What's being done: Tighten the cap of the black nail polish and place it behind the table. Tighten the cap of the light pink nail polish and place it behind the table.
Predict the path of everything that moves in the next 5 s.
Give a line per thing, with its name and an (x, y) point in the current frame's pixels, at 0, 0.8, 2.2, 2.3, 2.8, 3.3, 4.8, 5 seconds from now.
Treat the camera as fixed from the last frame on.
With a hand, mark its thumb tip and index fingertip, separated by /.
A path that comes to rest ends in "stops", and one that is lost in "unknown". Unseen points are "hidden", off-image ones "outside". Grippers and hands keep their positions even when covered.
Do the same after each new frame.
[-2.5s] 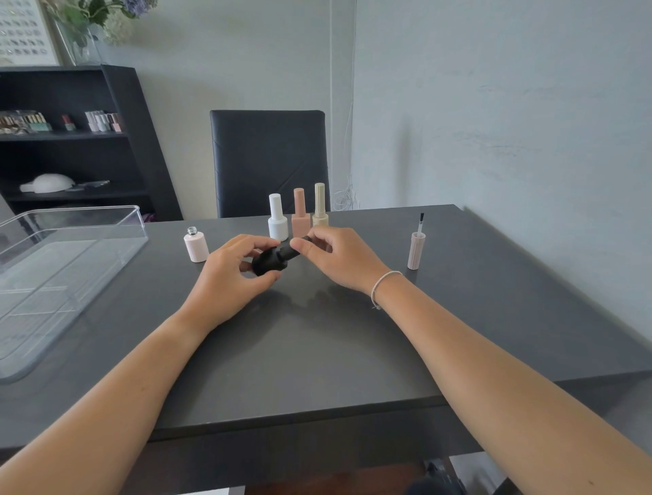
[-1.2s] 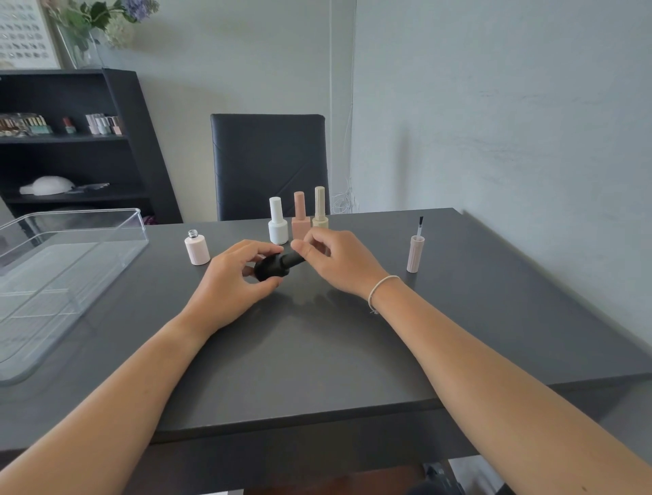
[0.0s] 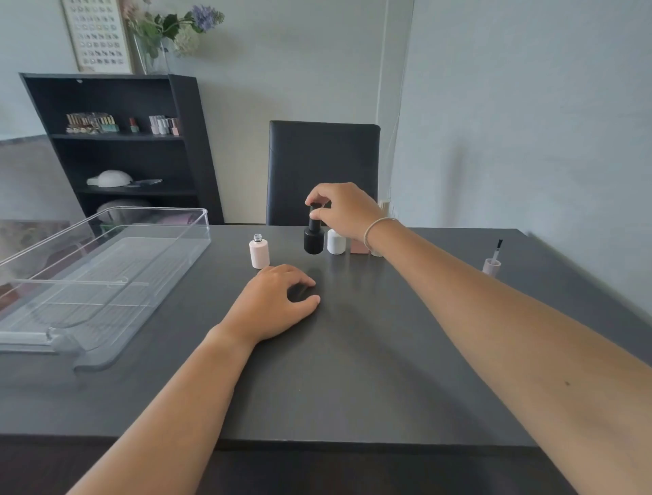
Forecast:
light pink nail polish bottle: (260, 254) (260, 254) (279, 254) (284, 254) (314, 256) (316, 259) (327, 267) (325, 267)
light pink brush cap: (491, 267) (491, 267) (468, 269) (449, 265) (363, 254) (378, 235) (366, 251) (364, 251)
left hand: (316, 296)/(315, 285) (314, 287)/(314, 278) (279, 254)/(274, 241) (286, 258)/(280, 243) (318, 262)/(313, 246) (321, 268)/(324, 245) (338, 275)/(341, 254) (337, 275)/(341, 254)
right hand: (314, 210)/(306, 205) (317, 210)/(312, 202) (459, 262)/(464, 265) (438, 260)/(445, 262) (356, 250)/(356, 242) (374, 228)/(379, 235) (349, 251)/(357, 250) (356, 254)/(356, 253)

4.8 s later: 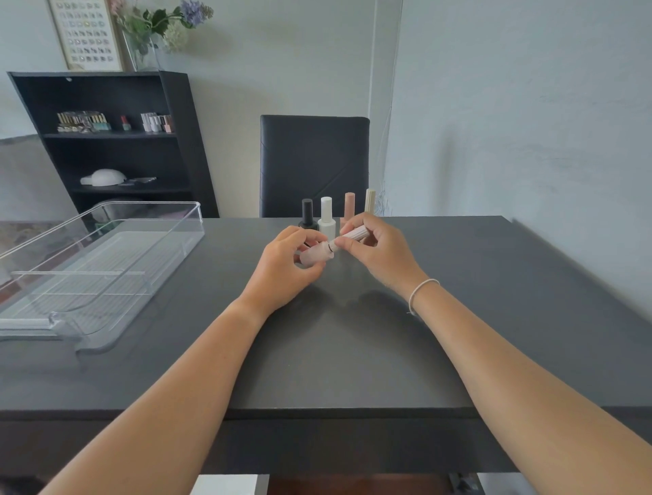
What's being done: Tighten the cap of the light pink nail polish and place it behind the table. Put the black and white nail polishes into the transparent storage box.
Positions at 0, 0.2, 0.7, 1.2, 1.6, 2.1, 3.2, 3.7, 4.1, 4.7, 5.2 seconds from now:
light pink nail polish bottle: (315, 254) (314, 254) (313, 254) (312, 254) (311, 255) (311, 254) (322, 255) (393, 231) stops
light pink brush cap: (351, 237) (349, 238) (349, 239) (341, 242) (340, 242) (341, 242) (347, 237) (396, 207) stops
left hand: (326, 261)/(328, 241) (326, 261)/(328, 242) (325, 261)/(328, 241) (323, 262)/(326, 242) (323, 262)/(327, 241) (323, 261)/(326, 240) (327, 262)/(330, 240) (332, 277)/(332, 265) (334, 278)/(332, 270) (321, 258)/(322, 246) (307, 208)/(307, 191)
right hand: (336, 238)/(344, 236) (343, 241)/(343, 240) (348, 241)/(350, 239) (347, 231)/(360, 248) (347, 230)/(360, 250) (349, 226)/(358, 245) (352, 228)/(359, 235) (396, 191)/(396, 196) (393, 193)/(393, 198) (388, 178)/(389, 169) (326, 201)/(323, 190)

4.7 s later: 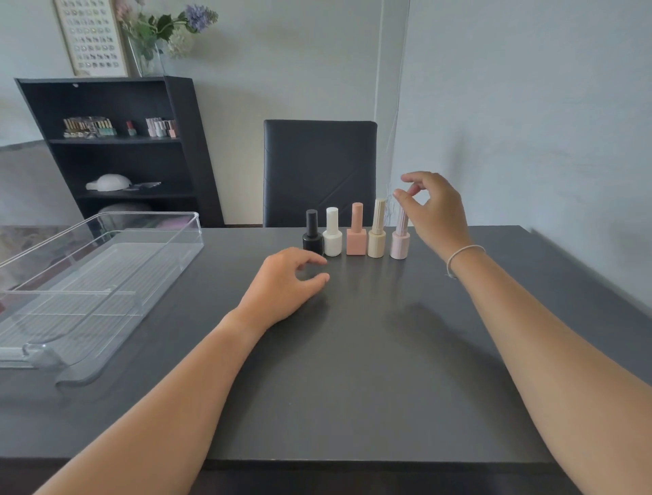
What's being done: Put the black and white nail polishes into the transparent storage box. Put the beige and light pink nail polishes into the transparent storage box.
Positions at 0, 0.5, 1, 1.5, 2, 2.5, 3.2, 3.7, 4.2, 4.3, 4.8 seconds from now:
black nail polish bottle: (313, 237) (313, 237) (310, 239) (263, 215) (122, 193) (129, 224) (162, 233) stops
white nail polish bottle: (332, 236) (332, 236) (331, 238) (305, 227) (179, 199) (163, 225) (183, 232) stops
left hand: (327, 276)/(328, 262) (311, 220)/(311, 202) (313, 222)/(315, 207) (273, 195)/(273, 180) (138, 166)/(137, 152) (140, 201)/(139, 188) (165, 212)/(166, 202) (164, 184)/(165, 172) (321, 165)/(326, 155) (354, 172)/(359, 161) (383, 201)/(392, 197)
right hand: (399, 189)/(400, 178) (332, 213)/(329, 201) (332, 211)/(328, 207) (305, 198)/(300, 193) (175, 160)/(178, 158) (155, 195)/(156, 192) (171, 203)/(176, 202) (192, 192)/(197, 184) (374, 177)/(371, 170) (403, 183)/(400, 176) (403, 201)/(399, 198)

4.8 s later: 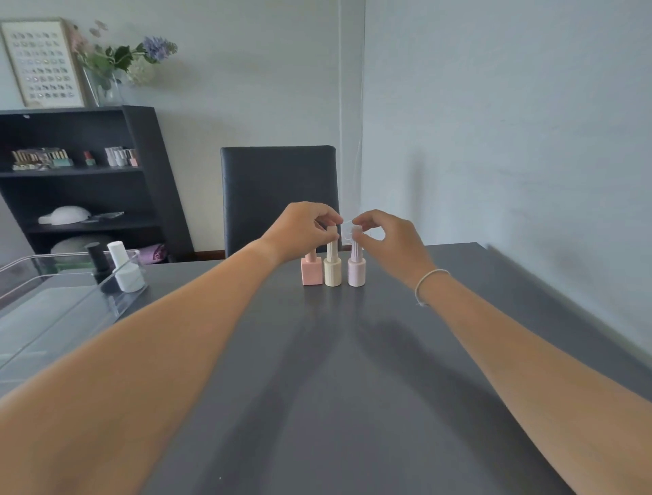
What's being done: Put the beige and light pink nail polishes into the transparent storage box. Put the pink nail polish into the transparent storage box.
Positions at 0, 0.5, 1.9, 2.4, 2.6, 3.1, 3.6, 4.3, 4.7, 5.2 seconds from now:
light pink nail polish bottle: (357, 272) (362, 272) (40, 283) (74, 277) (79, 276) (85, 281) stops
light pink brush cap: (357, 244) (362, 244) (25, 250) (61, 250) (67, 249) (75, 255) stops
beige nail polish bottle: (332, 264) (333, 262) outside (46, 277) (54, 276) (62, 277) stops
left hand: (334, 230)/(344, 224) (336, 229)/(342, 225) outside (36, 237)/(46, 231) (44, 237)/(54, 231) (53, 237)/(62, 231) (41, 230)/(47, 219) (238, 241)/(245, 229) (315, 266)/(310, 238) (320, 253)/(317, 234)
right hand: (355, 229)/(351, 225) (360, 230)/(359, 229) (6, 224)/(7, 225) (42, 229)/(44, 228) (50, 228)/(52, 228) (63, 232)/(65, 231) (65, 228)/(64, 221) (283, 321)/(285, 309) (311, 334)/(316, 320) (310, 330)/(315, 316)

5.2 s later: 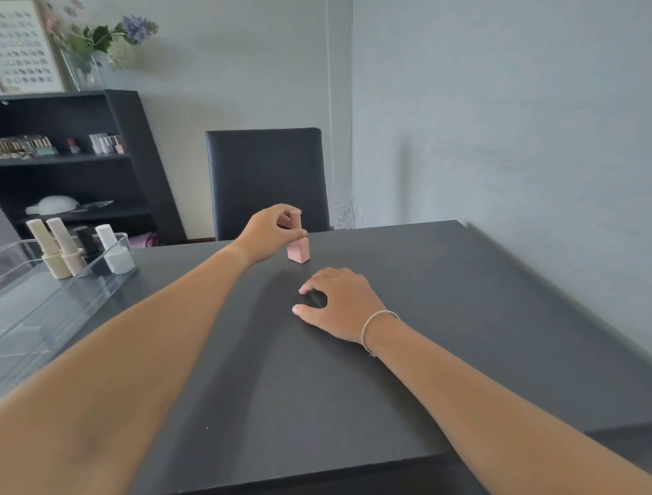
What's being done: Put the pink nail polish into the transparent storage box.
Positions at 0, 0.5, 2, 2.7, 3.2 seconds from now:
square pink nail polish bottle: (297, 245) (294, 246) outside (12, 261) (34, 265)
left hand: (303, 232)/(301, 214) (292, 229)/(294, 223) outside outside/(2, 225) (14, 233)/(25, 233)
right hand: (293, 303)/(298, 291) (291, 304)/(299, 292) (37, 366)/(51, 355) outside/(8, 321) outside/(4, 321)

